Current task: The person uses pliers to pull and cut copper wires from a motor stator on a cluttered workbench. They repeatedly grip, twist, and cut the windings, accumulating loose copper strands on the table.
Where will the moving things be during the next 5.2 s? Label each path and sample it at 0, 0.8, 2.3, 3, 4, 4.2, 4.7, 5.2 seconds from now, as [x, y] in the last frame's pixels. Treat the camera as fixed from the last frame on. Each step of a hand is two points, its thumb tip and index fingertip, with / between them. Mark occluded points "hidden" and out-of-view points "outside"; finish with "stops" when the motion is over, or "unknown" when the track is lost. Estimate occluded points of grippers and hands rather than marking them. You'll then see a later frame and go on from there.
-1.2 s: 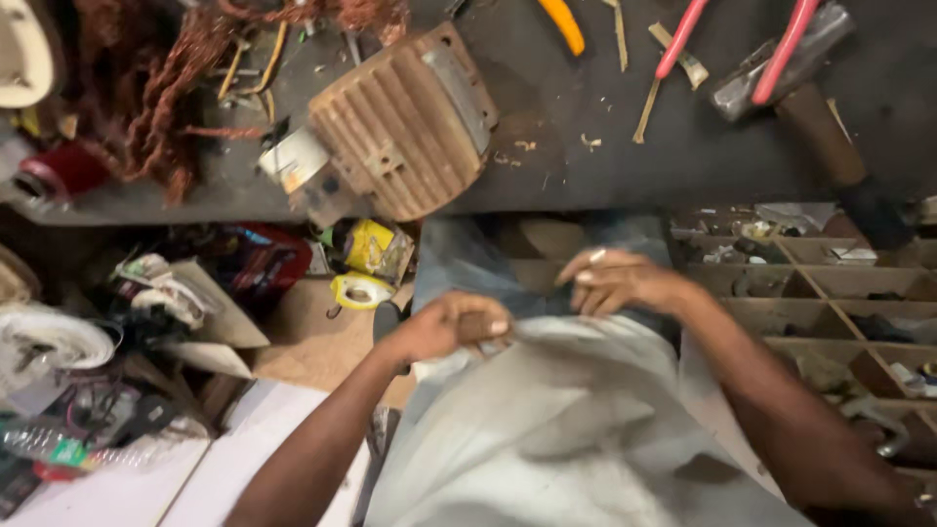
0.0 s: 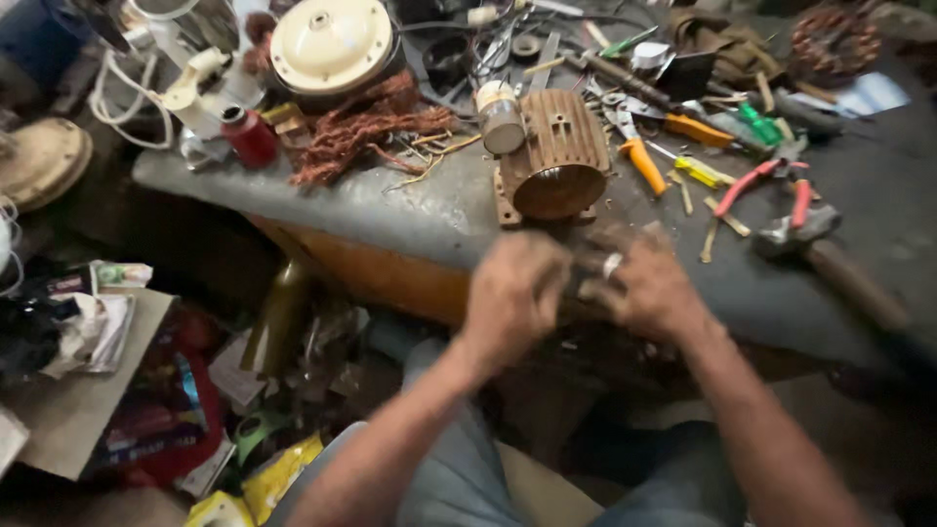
rusty ribbed motor stator housing: [552, 155] [548, 79] [631, 104] [646, 110] [647, 112] [643, 111] [647, 103] [658, 99]
red-handled pliers: [775, 179] [775, 179] [788, 93] [729, 271] [833, 167] [836, 160] [677, 203] [672, 207]
left hand: [560, 273]/[560, 262] [582, 78]/[593, 5] [688, 6]/outside [755, 28]/outside [729, 14]/outside [721, 11]/outside outside outside
right hand: [597, 273]/[595, 248] [637, 228]/[638, 188] [761, 111]/[813, 100] [724, 318]/[776, 265] [817, 241]/[866, 210] [858, 237]/[879, 199] [680, 255]/[716, 200] [696, 251]/[712, 187]

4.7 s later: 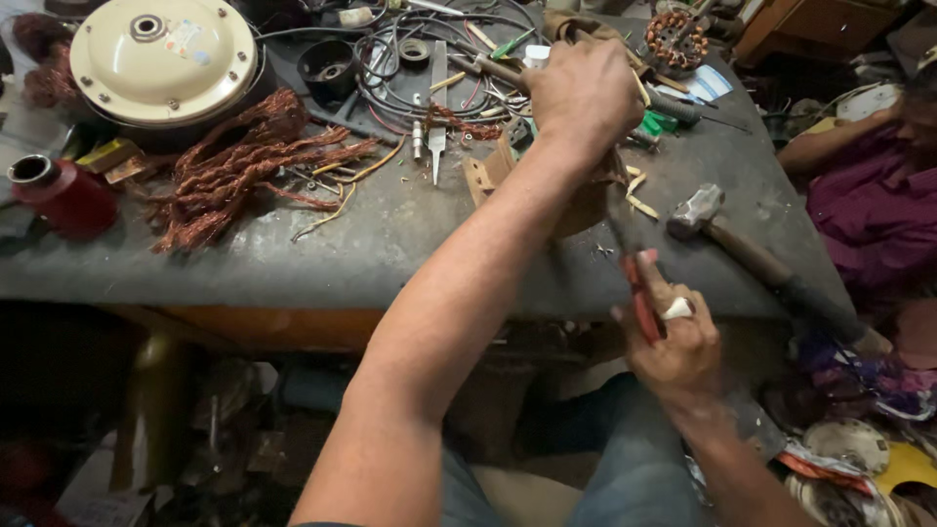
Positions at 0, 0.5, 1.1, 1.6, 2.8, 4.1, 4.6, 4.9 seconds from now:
rusty ribbed motor stator housing: [559, 176] [568, 172] [563, 181] [544, 190] [536, 193] [566, 236] [574, 227] [582, 219]
red-handled pliers: [634, 266] [627, 268] [596, 300] [583, 300] [560, 305] [625, 381] [639, 331] [642, 330]
left hand: [614, 91]/[607, 73] [613, 81]/[611, 60] [605, 96]/[601, 71] [562, 100]/[555, 88] [560, 105]/[552, 95] [613, 156]/[605, 129] [649, 169]/[639, 127] [652, 164]/[645, 131]
right hand: [619, 310]/[643, 257] [631, 304]/[636, 246] [638, 329]/[600, 299] [621, 320]/[587, 306] [577, 309]/[535, 296] [626, 414]/[592, 369] [640, 363]/[639, 308] [641, 367]/[639, 309]

